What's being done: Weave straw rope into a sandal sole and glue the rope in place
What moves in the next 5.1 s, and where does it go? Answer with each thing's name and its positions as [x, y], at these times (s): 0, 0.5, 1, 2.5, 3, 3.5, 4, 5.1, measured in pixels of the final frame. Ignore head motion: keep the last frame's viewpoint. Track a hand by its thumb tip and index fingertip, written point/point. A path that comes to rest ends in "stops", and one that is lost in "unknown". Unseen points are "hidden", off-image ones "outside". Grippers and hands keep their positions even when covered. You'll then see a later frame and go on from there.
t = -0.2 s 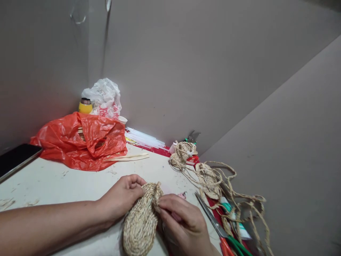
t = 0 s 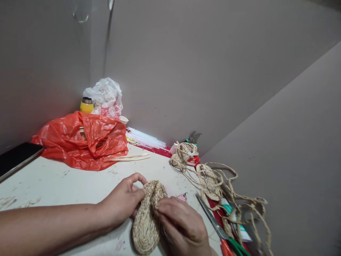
woven straw sandal sole: [148, 218] [148, 216] [146, 219] [146, 214] [149, 214] [149, 208] [149, 210] [149, 214]
left hand: [150, 192]/[147, 188] [157, 202]/[149, 189] [157, 211]/[157, 198] [150, 211]/[153, 195] [155, 204]/[152, 197] [154, 198]/[149, 194] [158, 208]/[151, 197] [156, 212]/[155, 196]
right hand: [162, 214]/[156, 212] [163, 211]/[155, 209] [163, 219]/[154, 214] [158, 213]/[157, 210] [156, 209]/[158, 214] [157, 207]/[159, 210] [153, 209]/[154, 213] [170, 193]/[173, 209]

